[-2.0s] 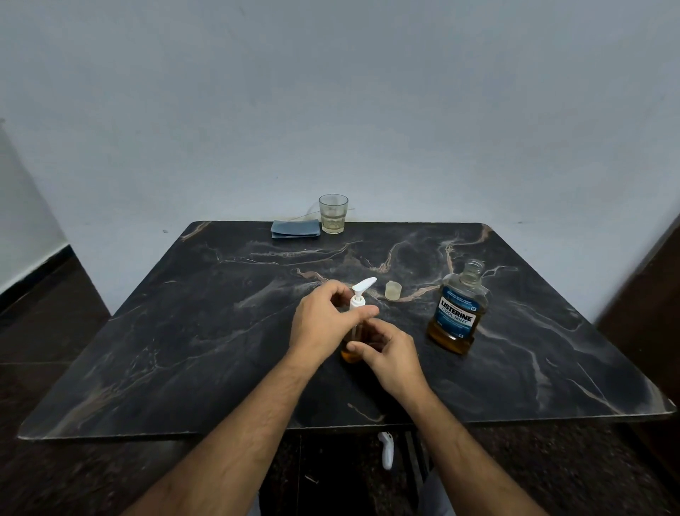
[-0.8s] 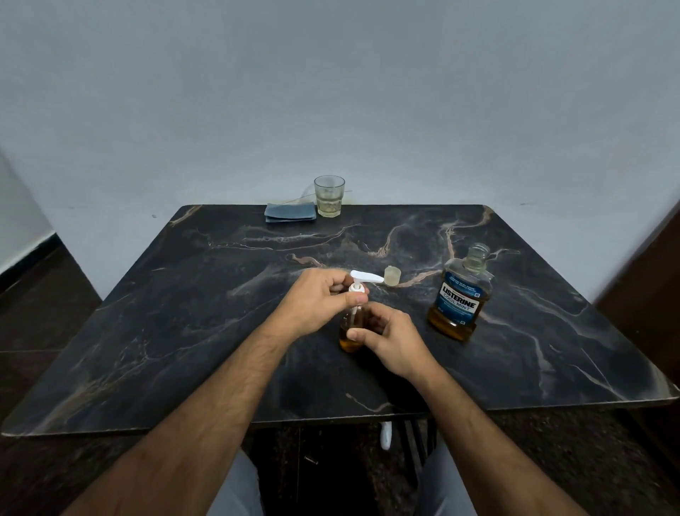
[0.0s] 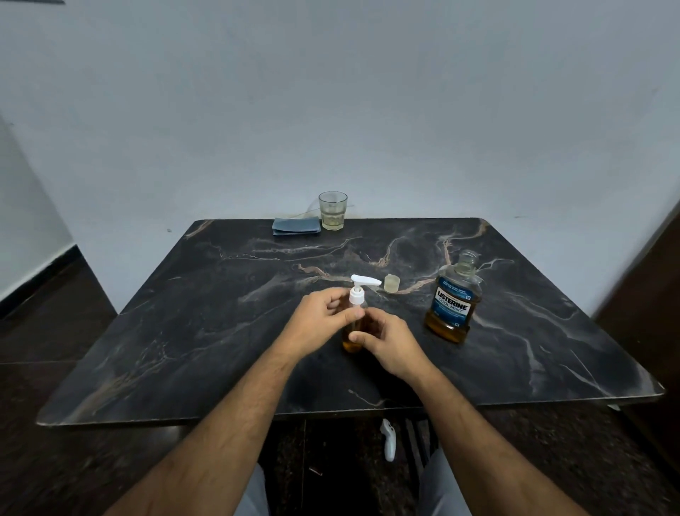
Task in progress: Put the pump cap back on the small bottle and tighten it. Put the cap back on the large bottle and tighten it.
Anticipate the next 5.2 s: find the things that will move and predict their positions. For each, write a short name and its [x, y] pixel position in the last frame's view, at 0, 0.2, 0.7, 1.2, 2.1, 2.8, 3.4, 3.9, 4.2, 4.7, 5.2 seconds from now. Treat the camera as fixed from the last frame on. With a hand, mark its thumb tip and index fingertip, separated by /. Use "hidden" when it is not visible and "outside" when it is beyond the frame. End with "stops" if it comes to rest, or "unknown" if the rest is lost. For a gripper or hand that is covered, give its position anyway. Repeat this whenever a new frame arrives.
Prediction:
small clear bottle with amber liquid: [354, 330] [352, 329] [325, 314] stops
white pump cap: [359, 288] [359, 288] [327, 274] stops
translucent screw cap: [392, 283] [392, 283] [392, 283] [389, 282] [424, 238] [481, 244] [469, 243] [467, 249] [467, 246] [464, 251] [462, 254]
left hand: [363, 315]/[364, 295] [356, 331]/[356, 299] [324, 317]/[320, 289] [350, 324]/[346, 317] [396, 323]/[394, 316] [453, 295]/[448, 260] [449, 295]/[446, 273] [446, 294]/[442, 272] stops
right hand: [350, 335]/[350, 313] [349, 341]/[352, 320] [365, 329]/[366, 317] [386, 289]/[397, 269] [419, 236]/[430, 231] [468, 248]/[482, 237] [464, 244]/[458, 226] [452, 260]/[460, 246] [450, 254]/[456, 229] [457, 258]/[446, 245] [441, 252]/[466, 257]

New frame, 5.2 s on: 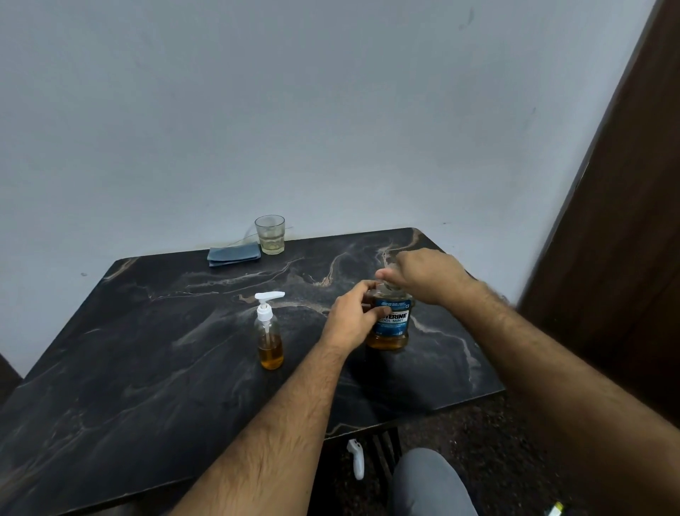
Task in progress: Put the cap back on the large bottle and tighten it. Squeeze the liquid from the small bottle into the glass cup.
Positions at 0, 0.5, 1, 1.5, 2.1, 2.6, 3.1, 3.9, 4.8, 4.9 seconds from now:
large Listerine bottle: [390, 314] [389, 314] [389, 315] [389, 316] [424, 298] [439, 295] stops
translucent screw cap: [392, 269] [391, 269] [389, 270] [394, 275] [431, 260] [449, 257] stops
left hand: [387, 308]/[378, 283] [387, 307]/[378, 285] [387, 307]/[376, 285] [368, 324]/[360, 306] [401, 316]/[415, 294] [418, 314]/[429, 289] [412, 323]/[415, 297] [272, 363]/[284, 370] [270, 241]/[251, 229] [272, 243]/[264, 231]
right hand: [375, 268]/[398, 270] [380, 267]/[392, 269] [381, 266]/[393, 263] [410, 317]/[410, 296] [421, 313]/[430, 297] [434, 309]/[445, 297] [434, 310]/[453, 295] [335, 328]/[342, 331] [273, 245]/[286, 227] [272, 247]/[277, 230]

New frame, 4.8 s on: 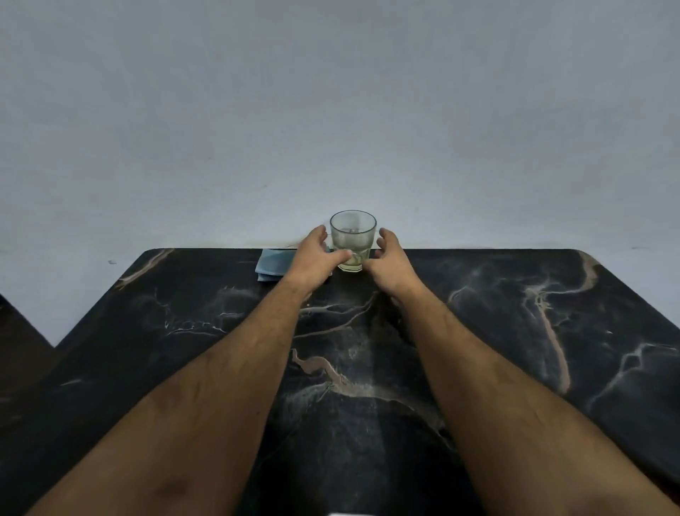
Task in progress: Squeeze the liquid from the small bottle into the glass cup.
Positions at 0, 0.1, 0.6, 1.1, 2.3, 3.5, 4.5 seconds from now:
clear glass cup: [353, 240] [353, 239] [343, 273] [278, 378] [365, 504] outside outside
left hand: [351, 255]/[324, 230] [353, 258]/[342, 235] [360, 285]/[321, 241] [310, 401]/[254, 331] outside/[335, 433] outside/[387, 432] outside/[392, 430]
right hand: [355, 262]/[377, 232] [353, 264]/[362, 236] [358, 315]/[352, 261] outside/[383, 468] outside outside outside

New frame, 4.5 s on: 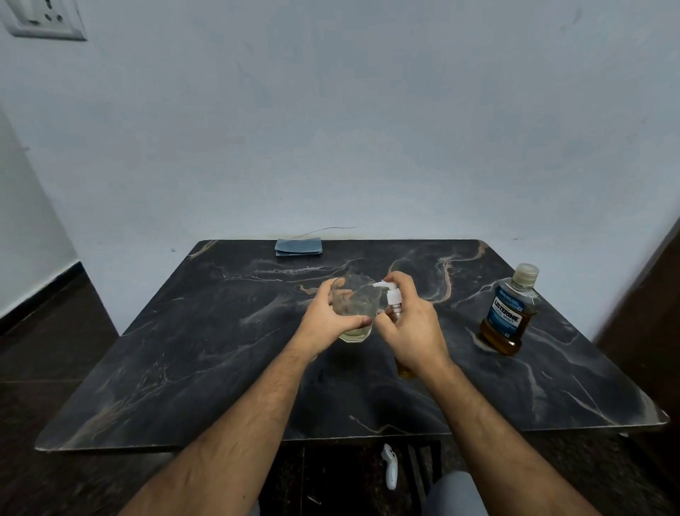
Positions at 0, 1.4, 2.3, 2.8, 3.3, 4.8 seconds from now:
small clear bottle with amber liquid: [401, 345] [403, 327] [407, 332] [396, 289] [383, 238] [376, 232]
white pump cap: [392, 291] [411, 273] [413, 292] [403, 252] [387, 209] [378, 208]
clear glass cup: [355, 309] [344, 303] [327, 303] [330, 273] [340, 233] [340, 232]
left hand: [371, 322]/[346, 281] [360, 317]/[332, 278] [344, 314]/[314, 278] [344, 280]/[316, 252] [351, 238]/[328, 220] [352, 238]/[330, 222]
right hand: [373, 313]/[383, 277] [393, 309]/[410, 261] [397, 323]/[409, 288] [384, 279]/[405, 255] [378, 231]/[388, 216] [374, 232]/[380, 217]

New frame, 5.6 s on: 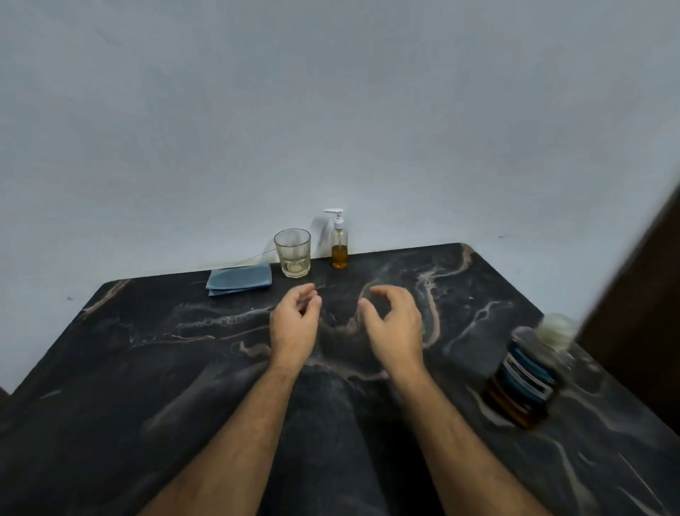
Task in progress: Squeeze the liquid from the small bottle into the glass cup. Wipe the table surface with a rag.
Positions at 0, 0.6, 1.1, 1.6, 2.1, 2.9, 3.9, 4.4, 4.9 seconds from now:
large Listerine bottle: [527, 378] [527, 378] [528, 377] [490, 367] [416, 288] [385, 235] stops
translucent screw cap: [557, 331] [557, 331] [552, 328] [511, 320] [422, 244] [387, 202] stops
left hand: [316, 299]/[310, 284] [467, 384]/[455, 350] [490, 374]/[480, 331] [471, 383]/[468, 344] [400, 298]/[393, 279] [375, 241]/[369, 233] [237, 290]/[234, 284] [204, 275]/[201, 284] [216, 281]/[212, 283]
right hand: [364, 300]/[371, 288] [536, 425]/[545, 439] [524, 405]/[550, 383] [506, 391]/[509, 366] [432, 301]/[432, 284] [394, 242]/[395, 231] [287, 306]/[285, 291] [262, 276]/[270, 272] [261, 278]/[264, 276]

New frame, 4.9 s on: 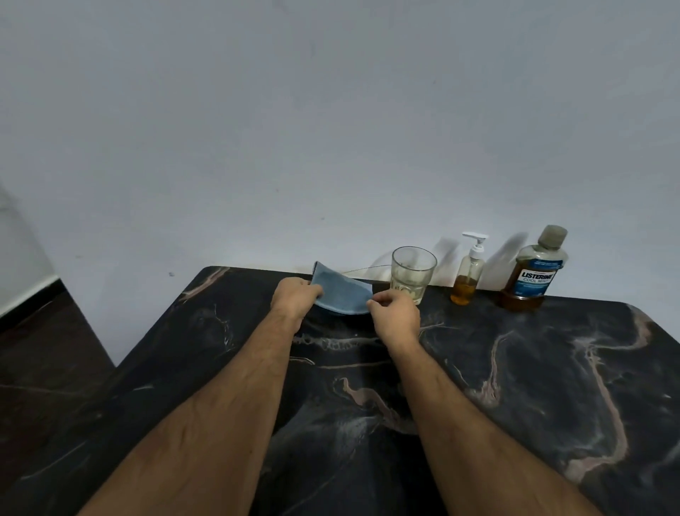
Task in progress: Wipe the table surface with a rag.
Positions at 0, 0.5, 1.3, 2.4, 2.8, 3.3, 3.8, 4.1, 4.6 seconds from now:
folded blue rag: [341, 291] [409, 391] outside [337, 511] outside outside outside outside [539, 494]
left hand: [321, 293]/[317, 296] [362, 369]/[364, 371] outside outside outside outside outside outside/[193, 506] outside/[228, 484]
right hand: [372, 301]/[374, 298] [435, 380]/[439, 353] outside outside/[293, 487] outside outside outside outside [478, 514]/[488, 446]

